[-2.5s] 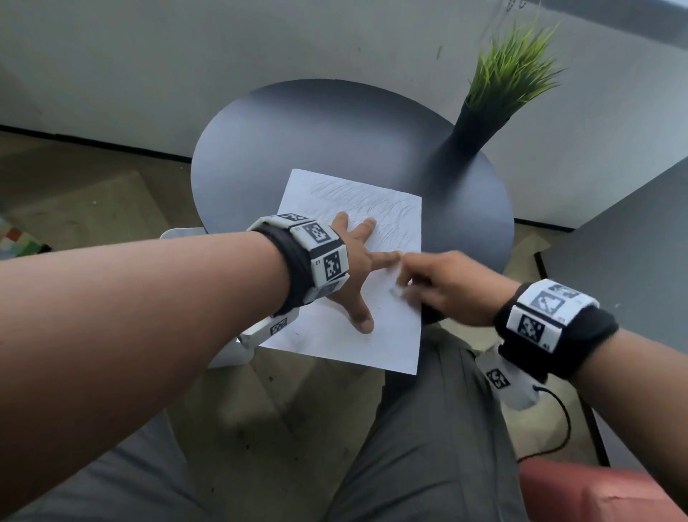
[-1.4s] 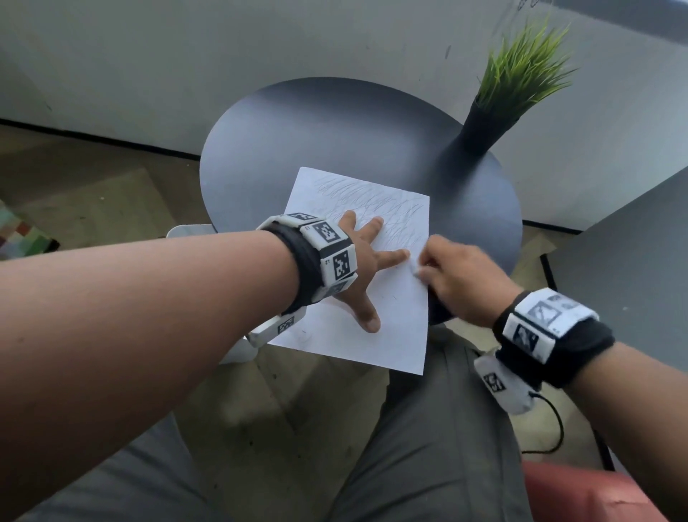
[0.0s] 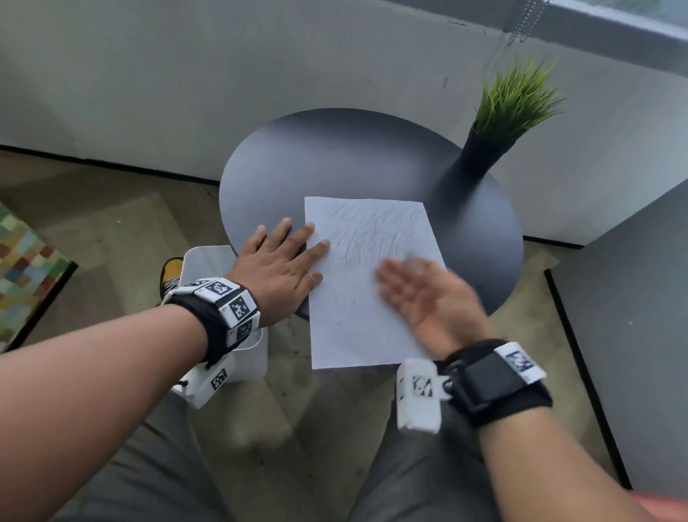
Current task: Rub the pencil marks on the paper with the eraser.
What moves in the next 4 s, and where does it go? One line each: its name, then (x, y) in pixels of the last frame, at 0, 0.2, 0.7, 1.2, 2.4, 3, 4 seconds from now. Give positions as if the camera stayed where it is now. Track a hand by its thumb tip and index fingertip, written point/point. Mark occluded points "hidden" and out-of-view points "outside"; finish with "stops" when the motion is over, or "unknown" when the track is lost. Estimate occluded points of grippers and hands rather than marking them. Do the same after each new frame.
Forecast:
small white eraser: (413, 262) (450, 233) (355, 296) (413, 240) hidden hidden (386, 278)
left hand: (318, 268)/(325, 234) (319, 267)/(326, 233) (325, 272)/(329, 237) (325, 271)/(329, 236) (353, 327)/(349, 243) (353, 322)/(364, 250) (369, 327)/(372, 254)
right hand: (407, 265)/(408, 262) (443, 238)/(448, 238) (356, 304)/(361, 298) (409, 243)/(414, 244) (347, 301)/(344, 300) (365, 308)/(361, 307) (385, 276)/(390, 273)

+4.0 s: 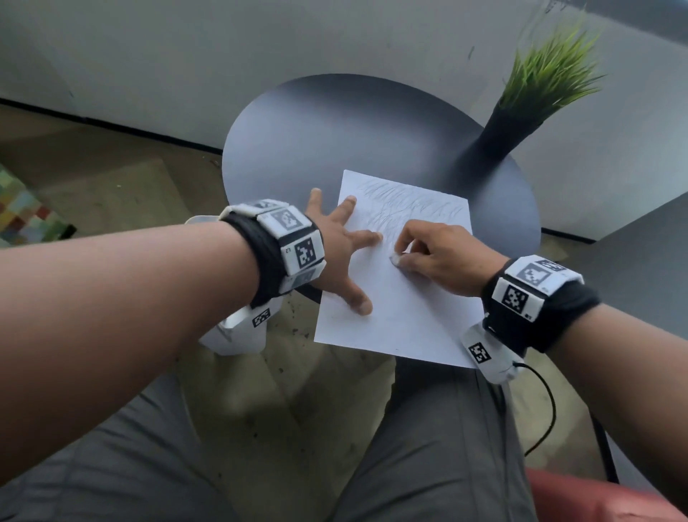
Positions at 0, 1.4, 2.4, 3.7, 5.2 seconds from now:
white paper with pencil marks: (402, 265) (403, 254) (401, 237) (402, 238) (408, 264)
small white eraser: (396, 259) (410, 260) (409, 272) (415, 267) (445, 259)
left hand: (375, 310)/(382, 234) (371, 305)/(397, 227) (382, 300)/(395, 218) (378, 306)/(395, 218) (357, 277)/(354, 204)
right hand: (395, 257)/(400, 254) (414, 258)/(419, 257) (415, 271)/(417, 269) (422, 265)/(421, 261) (441, 257)/(448, 255)

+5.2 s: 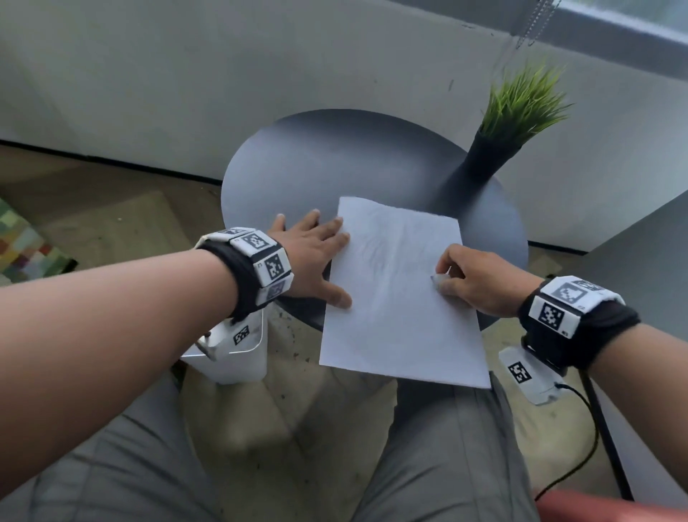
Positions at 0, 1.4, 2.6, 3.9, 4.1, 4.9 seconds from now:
white paper with pencil marks: (402, 286) (417, 332) (414, 339) stops
small white eraser: (437, 280) hidden (386, 265) (392, 272) stops
left hand: (354, 301)/(348, 231) (365, 326)/(370, 247) (357, 329)/(369, 246) (362, 335)/(378, 252) (361, 334)/(378, 252) (362, 334)/(384, 255)
right hand: (433, 278)/(441, 276) (356, 286)/(350, 280) (391, 262)/(395, 261) (396, 270)/(399, 269) (370, 309)/(369, 307) (397, 275)/(399, 274)

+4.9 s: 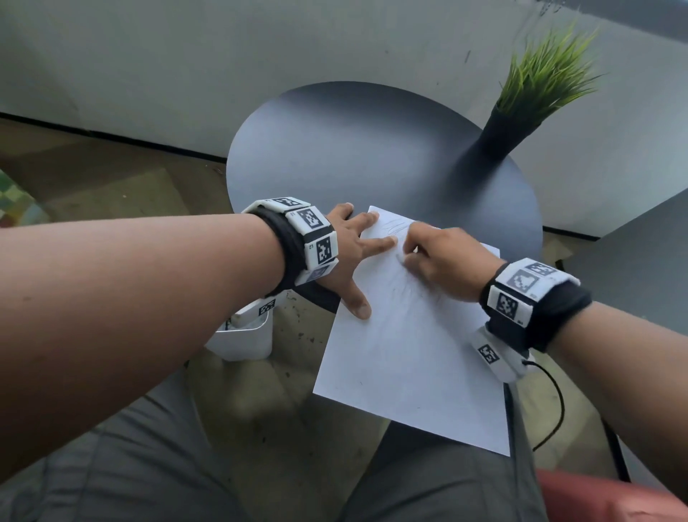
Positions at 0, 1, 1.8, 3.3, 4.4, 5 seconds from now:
small white eraser: (401, 256) (375, 287) (411, 264) (413, 267) (421, 258) (418, 266)
left hand: (370, 314)/(393, 235) (368, 314)/(396, 237) (371, 316)/(401, 239) (380, 321)/(407, 238) (386, 326)/(417, 243) (380, 324)/(418, 242)
right hand: (406, 255)/(409, 254) (384, 285)/(384, 281) (415, 259)/(417, 254) (417, 263)/(424, 263) (425, 258)/(428, 256) (422, 266)/(423, 263)

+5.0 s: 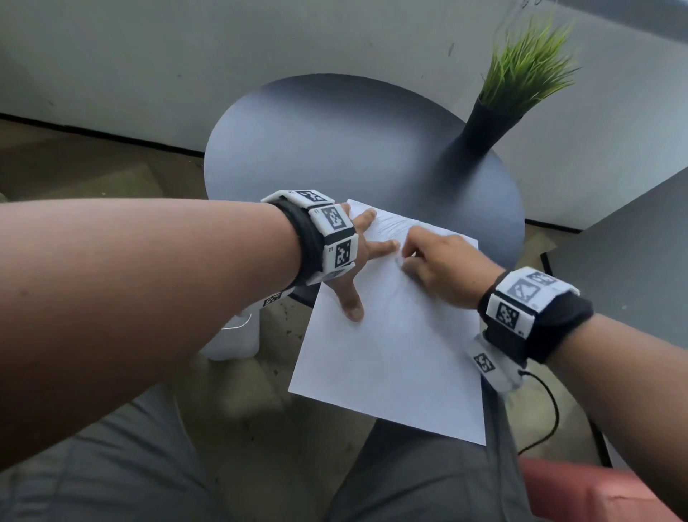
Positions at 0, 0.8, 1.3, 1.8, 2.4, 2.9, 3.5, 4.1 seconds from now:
small white eraser: (400, 260) (405, 262) (377, 310) (414, 268) (418, 265) (417, 263) (416, 261) (422, 257)
left hand: (362, 319)/(401, 236) (363, 319)/(406, 240) (361, 320)/(408, 244) (366, 322)/(409, 242) (392, 317)/(408, 237) stops
right hand: (404, 260)/(406, 258) (407, 262)/(412, 260) (389, 310)/(389, 304) (415, 268)/(420, 266) (423, 262)/(427, 261) (396, 294)/(395, 290) (421, 260)/(421, 258) (426, 254)/(427, 253)

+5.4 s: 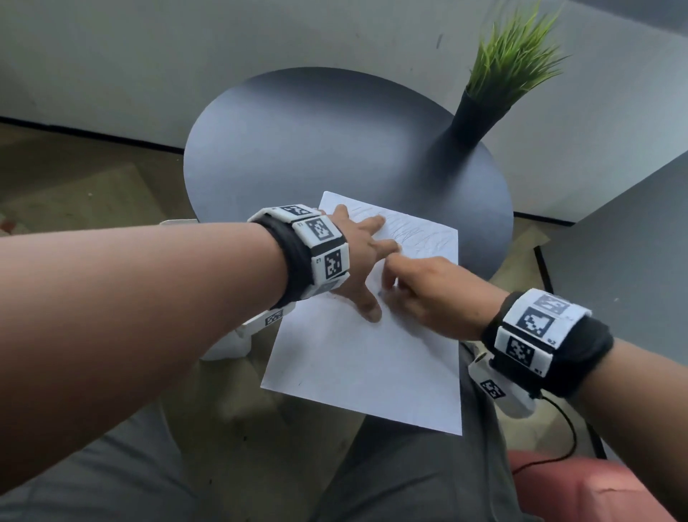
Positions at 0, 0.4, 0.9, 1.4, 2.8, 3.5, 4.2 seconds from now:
white paper with pencil marks: (377, 303) (370, 303) (369, 303) (369, 303) (372, 300) (373, 299) (336, 292)
small white eraser: (382, 294) (377, 302) (407, 259) hidden hidden (389, 310) (401, 258)
left hand: (382, 325)/(392, 255) (372, 314)/(399, 237) (371, 318)/(400, 242) (371, 320)/(403, 243) (377, 319)/(405, 244) (379, 317)/(413, 246) (371, 316)/(378, 248)
right hand: (388, 293)/(390, 289) (392, 304)/(389, 302) (410, 258)/(416, 255) (380, 302)/(389, 301) (387, 299)/(394, 297) (400, 310)/(403, 307) (401, 252)/(409, 250)

